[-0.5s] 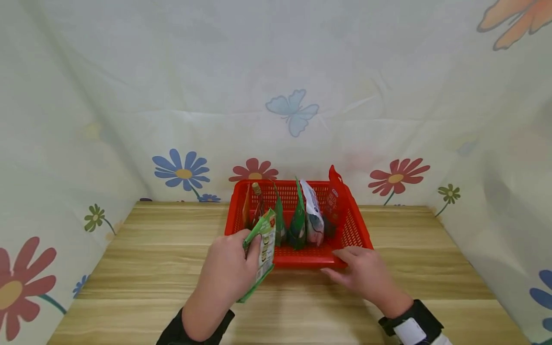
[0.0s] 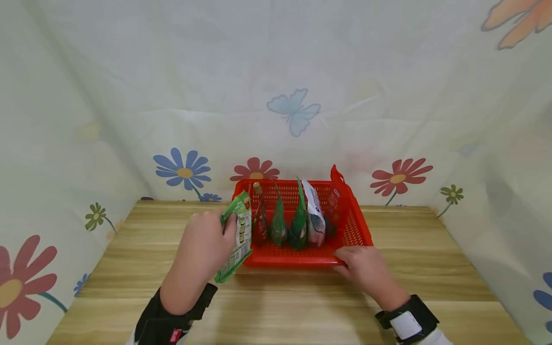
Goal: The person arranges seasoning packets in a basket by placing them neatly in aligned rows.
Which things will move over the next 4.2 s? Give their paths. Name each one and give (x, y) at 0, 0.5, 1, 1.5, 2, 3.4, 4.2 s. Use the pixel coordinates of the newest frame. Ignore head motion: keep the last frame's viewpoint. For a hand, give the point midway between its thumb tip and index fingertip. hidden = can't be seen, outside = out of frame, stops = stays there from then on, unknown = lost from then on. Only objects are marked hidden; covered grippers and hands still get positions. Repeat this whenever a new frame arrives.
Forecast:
light green seasoning packet: (237, 236) (228, 200) (237, 193) (242, 202) (243, 204) (246, 214) (246, 215)
left hand: (241, 220) (232, 189) (242, 183) (246, 191) (248, 191) (252, 205) (250, 214)

